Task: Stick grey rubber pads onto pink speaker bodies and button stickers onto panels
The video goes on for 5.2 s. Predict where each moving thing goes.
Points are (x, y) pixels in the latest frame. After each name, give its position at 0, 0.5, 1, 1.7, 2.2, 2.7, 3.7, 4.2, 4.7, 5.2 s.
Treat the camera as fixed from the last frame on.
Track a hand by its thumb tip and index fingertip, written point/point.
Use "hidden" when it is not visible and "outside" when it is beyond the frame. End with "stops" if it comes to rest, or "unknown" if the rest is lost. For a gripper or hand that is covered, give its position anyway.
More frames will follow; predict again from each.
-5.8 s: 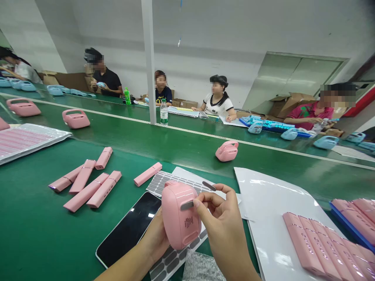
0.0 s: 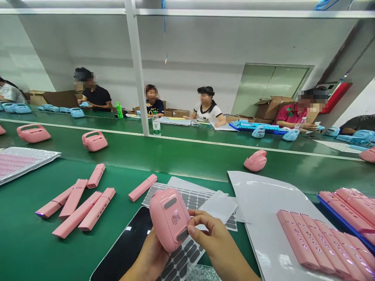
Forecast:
pink speaker body: (170, 219) (169, 219) (170, 220) (166, 217) (187, 150) (193, 152) stops
grey rubber pad: (170, 203) (169, 203) (171, 204) (170, 195) hidden hidden hidden hidden hidden hidden
grey rubber pad: (183, 235) (181, 234) (181, 236) (170, 231) hidden hidden hidden hidden hidden hidden
pink button panel: (295, 238) (295, 238) (295, 238) (295, 238) (295, 238) (295, 238) (298, 259) outside outside outside
left hand: (175, 218)/(176, 206) (174, 221)/(175, 206) (176, 223)/(177, 208) (175, 228)/(168, 225) (183, 144)/(181, 144) (178, 153)/(175, 151) outside unknown
right hand: (186, 224)/(187, 231) (185, 226)/(185, 234) (187, 231)/(191, 232) (198, 236)/(193, 233) (183, 230)/(184, 225) unknown

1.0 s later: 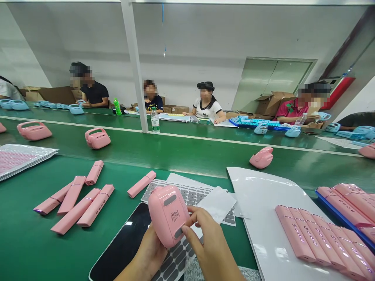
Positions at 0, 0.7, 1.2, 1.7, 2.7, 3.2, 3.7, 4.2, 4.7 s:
pink speaker body: (169, 215) (165, 213) (186, 147) (192, 148) stops
grey rubber pad: (169, 200) (169, 191) hidden hidden hidden hidden hidden hidden hidden
grey rubber pad: (179, 232) (169, 226) hidden hidden hidden hidden hidden hidden hidden
pink button panel: (293, 233) (293, 233) (293, 233) (293, 233) (297, 253) outside outside outside outside
left hand: (174, 219)/(176, 204) (173, 223)/(167, 220) (182, 140)/(180, 140) (177, 150)/(174, 147) outside unknown
right hand: (186, 226)/(189, 228) (197, 230)/(192, 228) (182, 225)/(183, 220) unknown

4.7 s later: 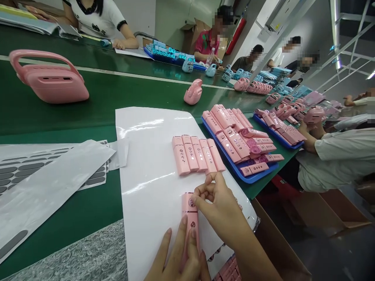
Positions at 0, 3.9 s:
pink button panel: (190, 223) (161, 153)
pink button panel: (180, 155) (178, 179)
round pink sticker: (192, 201) (160, 138)
left hand: (197, 253)/(202, 242) (180, 221)/(188, 205)
right hand: (196, 194)/(204, 186) (239, 201)/(236, 187)

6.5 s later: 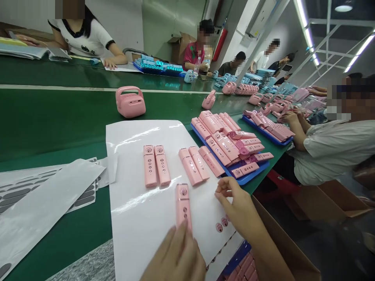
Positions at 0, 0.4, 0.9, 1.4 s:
pink button panel: (183, 207) (171, 160) (171, 164) (171, 164)
pink button panel: (212, 161) (212, 161) (208, 157) (212, 180)
round pink sticker: (183, 191) (169, 149) stops
left hand: (193, 248)/(197, 236) (184, 188)/(187, 181) (224, 178)/(227, 168) (234, 217)/(228, 207)
right hand: (218, 194)/(217, 189) (237, 209)/(233, 194) (237, 211)/(232, 197) (237, 210)/(230, 198)

